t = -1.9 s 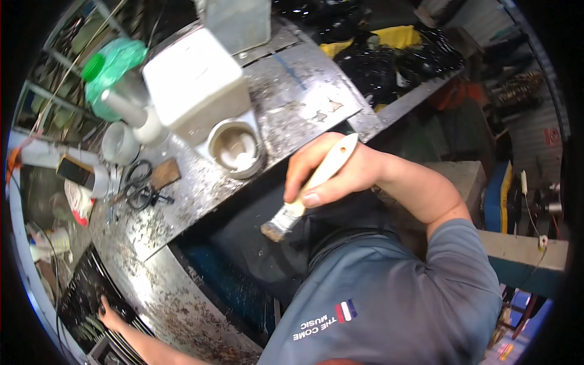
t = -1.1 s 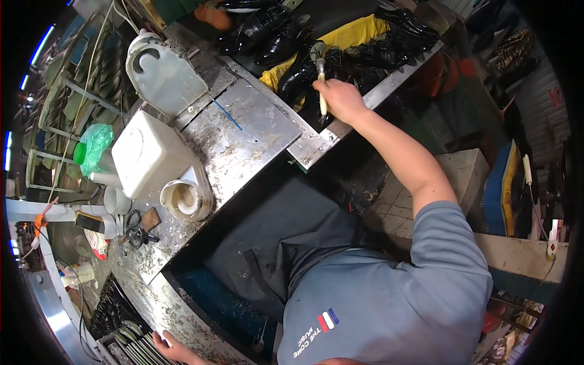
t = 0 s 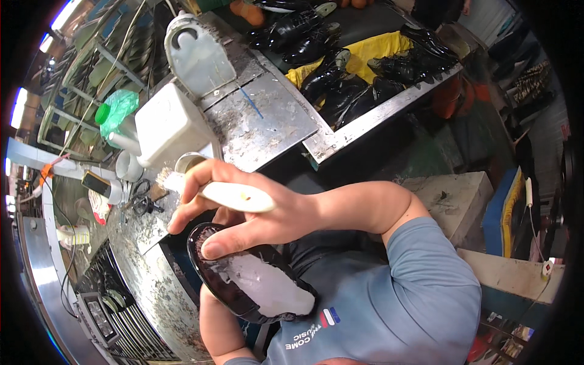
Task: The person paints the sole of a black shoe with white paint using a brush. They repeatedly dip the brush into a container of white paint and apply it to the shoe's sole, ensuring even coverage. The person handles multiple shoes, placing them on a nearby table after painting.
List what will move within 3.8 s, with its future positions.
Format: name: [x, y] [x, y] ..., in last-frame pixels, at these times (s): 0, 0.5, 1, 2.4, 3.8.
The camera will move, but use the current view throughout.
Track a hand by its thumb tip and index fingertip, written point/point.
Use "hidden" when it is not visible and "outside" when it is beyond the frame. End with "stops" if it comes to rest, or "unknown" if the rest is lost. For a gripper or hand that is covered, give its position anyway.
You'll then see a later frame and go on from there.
paintbrush with cream handle: [217, 192] [213, 157] [200, 164] [231, 260] [230, 310]
glossy black shoe with white bottom: [253, 274] [240, 305] [230, 313] [209, 313] [213, 306]
left hand: [247, 299]/[250, 224] [246, 335]/[243, 290] [249, 337]/[221, 293] [212, 332]/[201, 320] [207, 297]/[175, 285]
right hand: [213, 254]/[187, 198] [204, 168]/[204, 158] [190, 172]/[188, 165] [224, 278]/[216, 270] [234, 322]/[213, 316]

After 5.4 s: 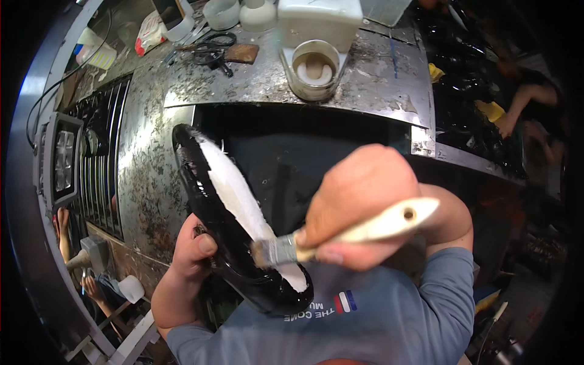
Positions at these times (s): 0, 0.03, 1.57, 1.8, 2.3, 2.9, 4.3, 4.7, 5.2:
paintbrush with cream handle: [342, 234] [343, 218] [345, 229] [361, 253] [373, 255] [329, 216] [367, 143] [362, 144] [355, 135]
glossy black shoe with white bottom: [237, 224] [240, 222] [230, 219] [227, 219] [245, 225] [233, 259] [142, 183] [105, 143] [106, 119]
left hand: [209, 242]/[241, 201] [208, 240]/[240, 200] [197, 232]/[223, 197] [180, 217]/[215, 191] [220, 191]/[256, 175] [247, 181]/[283, 171] [134, 191]/[128, 172] [101, 141]/[93, 142] [110, 126]/[90, 132]
right hand: [321, 239]/[312, 225] [322, 230]/[314, 213] [304, 246]/[302, 233] [320, 267]/[317, 257] [327, 266]/[321, 261] [300, 247]/[284, 242] [382, 156]/[363, 138] [371, 153]/[358, 139] [358, 143]/[352, 132]

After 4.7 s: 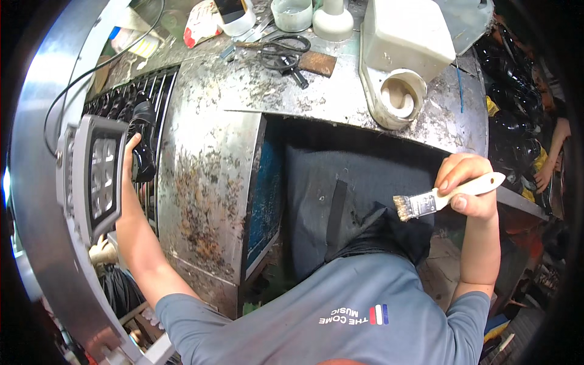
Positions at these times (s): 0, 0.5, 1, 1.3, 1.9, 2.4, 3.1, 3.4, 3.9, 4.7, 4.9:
paintbrush with cream handle: [447, 195] [441, 184] [457, 199] [517, 177] [544, 160] hidden [474, 141] [428, 103] [444, 114] [446, 215] [447, 206]
glossy black shoe with white bottom: [142, 139] [144, 112] hidden hidden hidden hidden hidden hidden hidden hidden hidden
glossy black shoe with white bottom: hidden hidden hidden hidden hidden [559, 215] [321, 247] [312, 248] [289, 265] [348, 276] [349, 277]
left hand: [138, 136]/[128, 136] [148, 121]/[124, 125] [167, 168]/[152, 154] [291, 203]/[289, 183] [328, 212]/[327, 198] [378, 231]/[383, 185] [310, 291]/[333, 231] [306, 286]/[314, 228] [305, 260]/[295, 210] [327, 293]/[365, 296] [327, 298]/[368, 302]
right hand: [454, 207]/[443, 189] [445, 195]/[437, 179] [455, 208]/[449, 190] [507, 174]/[513, 164] [534, 156]/[543, 153] unknown

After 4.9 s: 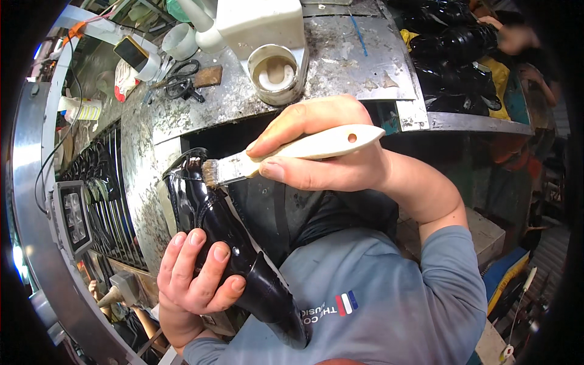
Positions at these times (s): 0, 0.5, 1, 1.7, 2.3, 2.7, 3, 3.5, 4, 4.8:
paintbrush with cream handle: [292, 153] [332, 215] [342, 254] [323, 273] [291, 223] [291, 212] [294, 217] [311, 86] [308, 57] [288, 216]
glossy black shoe with white bottom: [234, 250] [225, 239] [220, 230] [230, 231] [219, 225] [222, 231] [228, 235] stops
left hand: [233, 274]/[244, 270] [210, 248]/[215, 237] [196, 217]/[179, 195] [237, 237]/[202, 195] [259, 284]/[250, 233] [237, 281]/[248, 225] [219, 272]/[243, 223] [203, 261]/[230, 217] [193, 257]/[215, 217] [201, 263]/[221, 218]
right hand: [268, 174]/[259, 153] [305, 236]/[298, 223] [321, 271]/[307, 258] [314, 289]/[297, 277] [263, 232]/[238, 228] [267, 222]/[247, 217] [273, 227]/[263, 221] [288, 105]/[284, 90] [287, 63]/[289, 55] [259, 233]/[256, 223]

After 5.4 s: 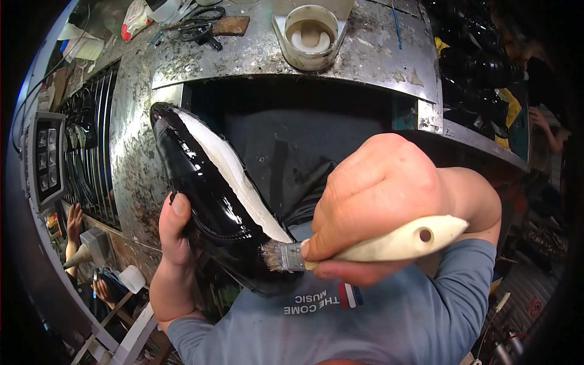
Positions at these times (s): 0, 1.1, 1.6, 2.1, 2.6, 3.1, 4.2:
paintbrush with cream handle: [363, 246] [331, 219] [310, 190] [358, 118] [377, 109] [358, 93] [537, 90]
glossy black shoe with white bottom: [221, 199] [229, 250] [235, 246] [211, 205] [94, 150] hidden hidden
left hand: [172, 192]/[214, 166] [242, 157]/[290, 146] [253, 155]/[302, 147] [166, 210]/[198, 174] [89, 150]/[83, 151] [98, 115]/[81, 125] [123, 171]/[108, 165]
right hand: [320, 264]/[318, 252] [296, 245]/[292, 237] [303, 226]/[300, 218] [381, 135]/[347, 110] [395, 116]/[373, 101] [356, 99]/[345, 88] [534, 84]/[546, 89]

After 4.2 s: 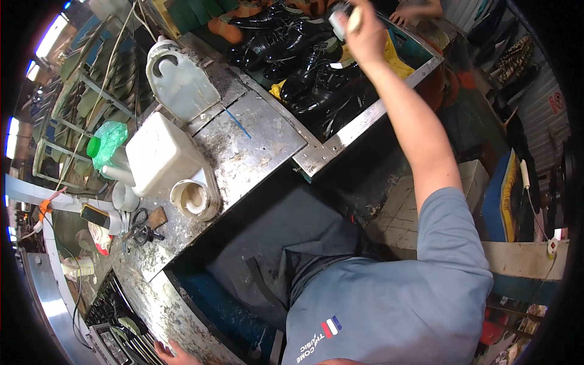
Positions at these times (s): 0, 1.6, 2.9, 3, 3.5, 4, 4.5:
paintbrush with cream handle: [349, 20] [198, 190] [222, 270] [224, 273] [255, 309] [258, 322] [231, 330]
glossy black shoe with white bottom: [341, 20] [235, 329] [221, 337] [220, 338] [213, 332] [212, 328] [224, 325]
left hand: [169, 341]/[156, 342] [264, 342]/[226, 317] [237, 356]/[223, 345] [234, 355]/[222, 344] [200, 334]/[190, 327] [197, 321]/[168, 312] [235, 328]/[204, 312]
right hand: [342, 20]/[351, 6] [189, 200]/[185, 191] [215, 288]/[206, 279] [218, 291]/[210, 283] [254, 326]/[237, 320] [261, 334]/[243, 330] [237, 339]/[216, 335]

